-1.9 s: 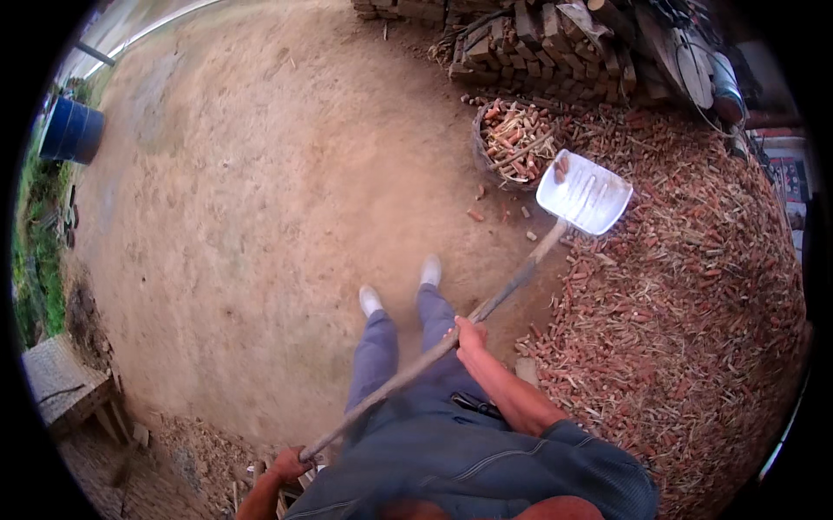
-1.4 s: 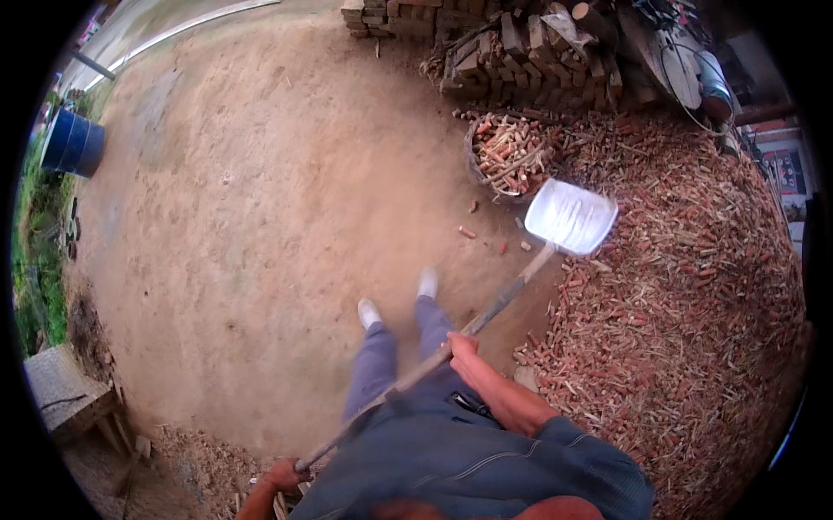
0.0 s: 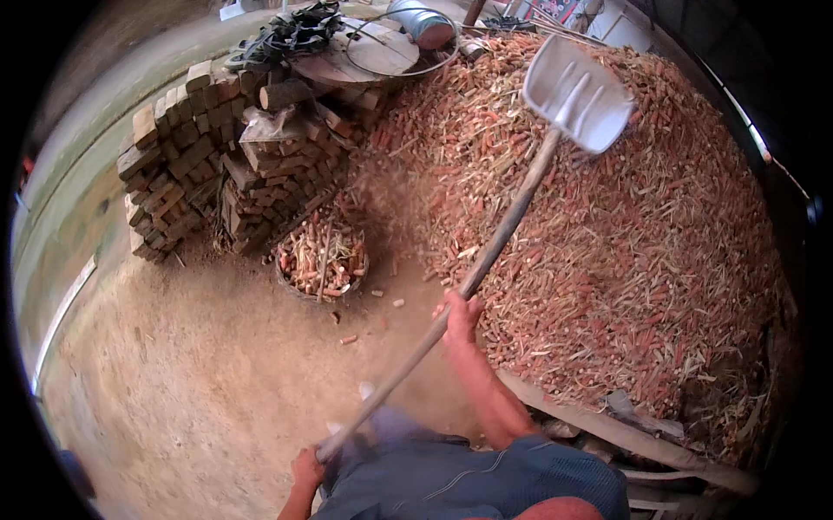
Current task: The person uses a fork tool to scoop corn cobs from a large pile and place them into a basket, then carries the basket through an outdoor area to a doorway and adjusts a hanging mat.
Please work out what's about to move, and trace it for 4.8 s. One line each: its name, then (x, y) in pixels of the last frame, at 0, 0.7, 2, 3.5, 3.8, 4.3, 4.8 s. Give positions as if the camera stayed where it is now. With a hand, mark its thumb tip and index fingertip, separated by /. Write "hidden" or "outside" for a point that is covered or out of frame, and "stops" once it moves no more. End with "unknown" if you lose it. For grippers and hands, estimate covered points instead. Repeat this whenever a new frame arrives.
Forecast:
white scoop shovel with wooden handle: (492, 248) (569, 221) (567, 239) (555, 244) stops
left hand: (326, 465)/(317, 451) (309, 429)/(293, 417) (343, 448)/(329, 447) (254, 411)/(255, 414) (249, 385)/(245, 383) (262, 371)/(255, 360) (253, 371)/(245, 361)
right hand: (448, 293)/(455, 291) (547, 242)/(552, 241) (545, 259)/(549, 265) (354, 297)/(358, 298) (337, 276)/(342, 279) (339, 252)/(345, 258) (334, 255)/(339, 260)

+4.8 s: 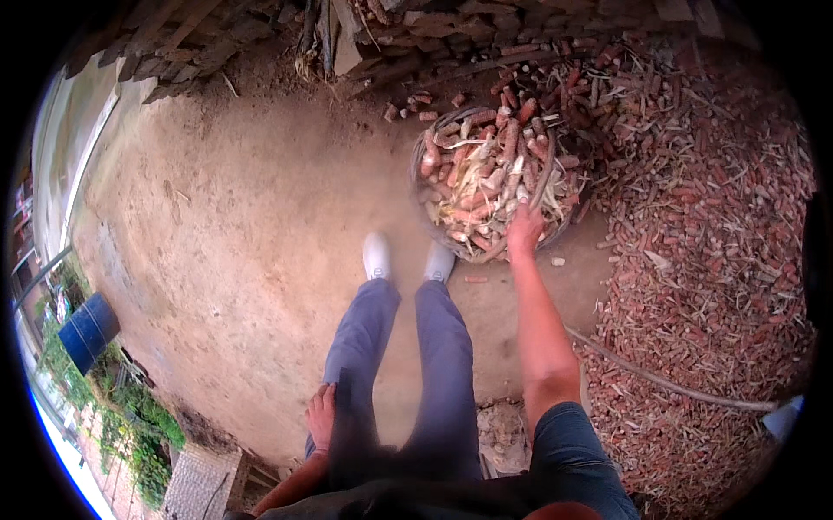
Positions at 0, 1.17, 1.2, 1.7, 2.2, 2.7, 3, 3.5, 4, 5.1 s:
wicker basket of corn cobs: (495, 182) (485, 179) (516, 189) (494, 217) (450, 199) (265, 162) (204, 175) (133, 197) (120, 196) (71, 160)
left hand: (344, 406)/(332, 384) (348, 396)/(335, 376) (352, 396)/(338, 376) (310, 409)/(300, 398) (307, 405)/(308, 400) (258, 400)/(260, 393) (235, 405)/(238, 398) (212, 388)/(217, 382) (157, 374)/(161, 371) (90, 308)/(93, 307)
right hand: (528, 198)/(528, 201) (537, 199)/(528, 200) (549, 204)/(536, 200) (555, 220)/(547, 231) (410, 134)/(411, 169) (258, 128)/(261, 159) (184, 144)/(187, 165) (94, 188)/(98, 197) (93, 181)/(90, 195) (52, 147)/(51, 158)

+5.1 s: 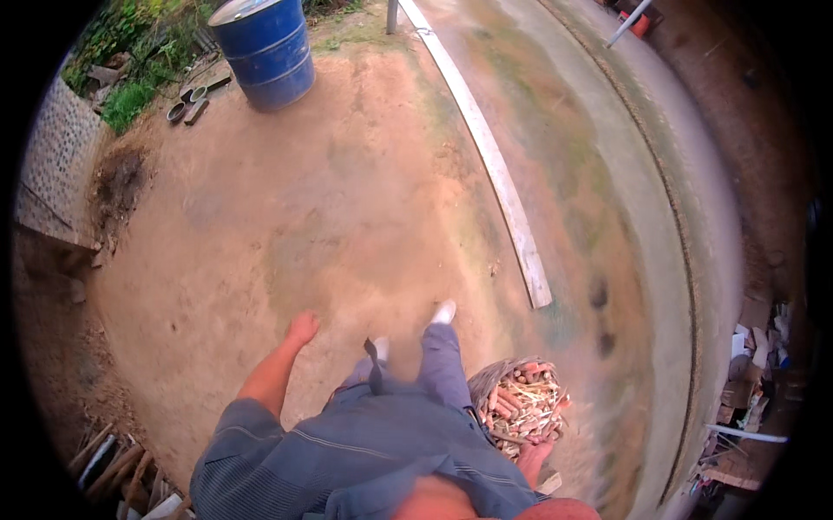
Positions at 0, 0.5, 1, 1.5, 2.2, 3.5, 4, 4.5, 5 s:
wicker basket of corn cobs: (521, 406) (554, 330) (570, 266) (570, 206) (566, 114) (536, 49) (522, 22) (503, 14) (491, 1)
left hand: (316, 320)/(315, 315) (350, 305)/(345, 301) (385, 260)/(380, 261) (394, 139)/(388, 141) (400, 96)/(391, 103) (409, 9)/(402, 12) outside outside outside
right hand: (555, 435)/(546, 435) (587, 357)/(580, 362) (605, 290)/(599, 290) (607, 221)/(601, 215) (600, 122)/(596, 120) (560, 53)/(556, 50) (544, 23)/(541, 20) (525, 13)/(522, 11) (510, 0)/outside

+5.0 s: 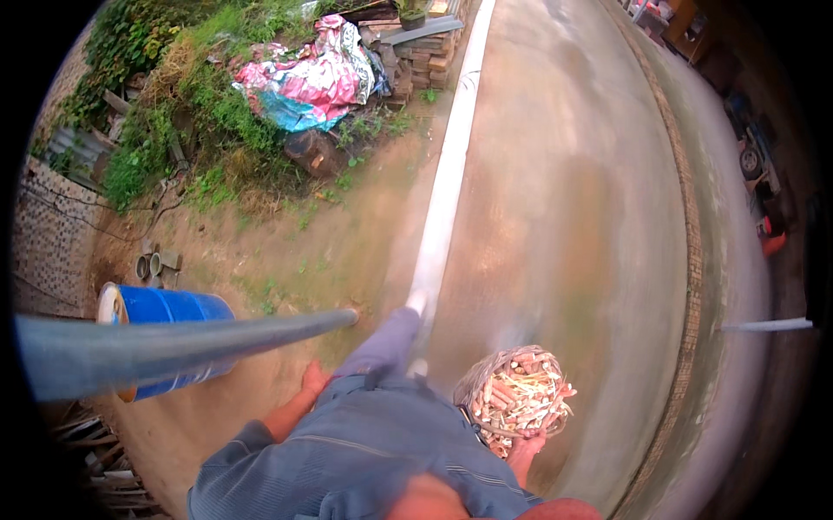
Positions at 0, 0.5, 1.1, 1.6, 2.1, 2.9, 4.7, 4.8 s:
wicker basket of corn cobs: (517, 395) (560, 333) (598, 249) (619, 181) (621, 128) (618, 75) (608, 25) (606, 24)
left hand: (329, 372)/(320, 363) (373, 271)/(371, 272) (443, 202)/(436, 208) (474, 151)/(468, 157) (500, 86)/(496, 90) (520, 64)/(516, 68) outside outside
right hand: (545, 426)/(538, 431) (591, 365)/(587, 366) (624, 265)/(620, 263) (627, 166)/(622, 165) (617, 106)/(613, 105) (611, 59)/(606, 59) (625, 29)/(623, 27) (623, 28)/(622, 26)

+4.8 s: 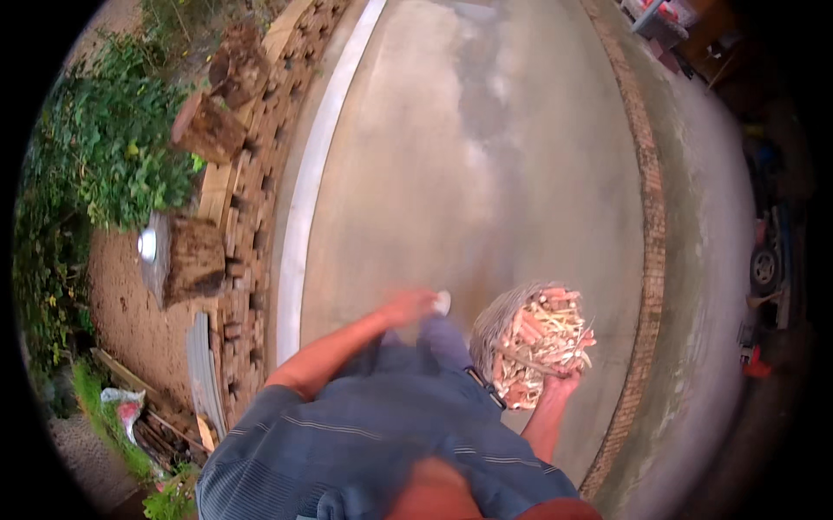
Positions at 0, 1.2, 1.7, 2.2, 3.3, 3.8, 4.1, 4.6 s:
wicker basket of corn cobs: (532, 343) (594, 160) (612, 125) (619, 117) (622, 76) (618, 53) (611, 46) (608, 36)
left hand: (432, 308)/(436, 299) (568, 179)/(577, 183) (535, 93)/(534, 96) (472, 113)/(467, 118) (520, 64)/(517, 68) (519, 20)/(515, 22) (521, 9)/(517, 12) (538, 17)/(536, 21)
right hand: (577, 366)/(574, 362) (621, 187)/(615, 185) (634, 138)/(632, 138) (643, 129)/(640, 128) (645, 84)/(640, 84) (635, 55)/(633, 55) (628, 49)/(626, 49) (623, 41)/(621, 40)

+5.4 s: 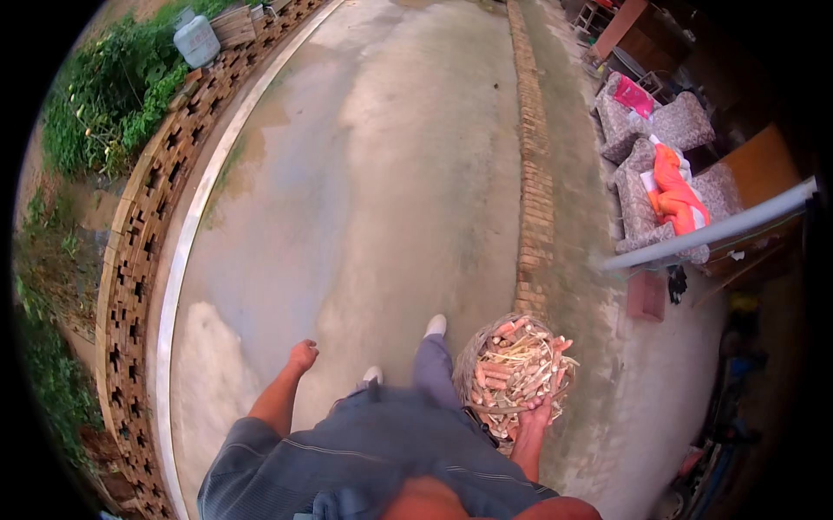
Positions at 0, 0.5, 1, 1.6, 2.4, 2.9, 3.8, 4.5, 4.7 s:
wicker basket of corn cobs: (515, 374) (532, 291) (547, 197) (526, 127) (527, 71) (515, 48) (511, 18) (504, 9) (502, 2)
left hand: (316, 352)/(315, 346) (365, 338)/(359, 344) (366, 218)/(365, 222) (380, 169)/(378, 178) (398, 80)/(396, 85) (416, 57)/(414, 61) (423, 18)/(421, 22) (446, 6)/(444, 9) (440, 5)/(439, 8)
right hand: (550, 393)/(543, 399) (562, 308)/(556, 309) (582, 215)/(576, 215) (554, 137)/(550, 134) (552, 77)/(546, 73) (536, 53)/(532, 51) (530, 20)/(526, 18) (517, 9)/(513, 9) (515, 2)/(511, 3)

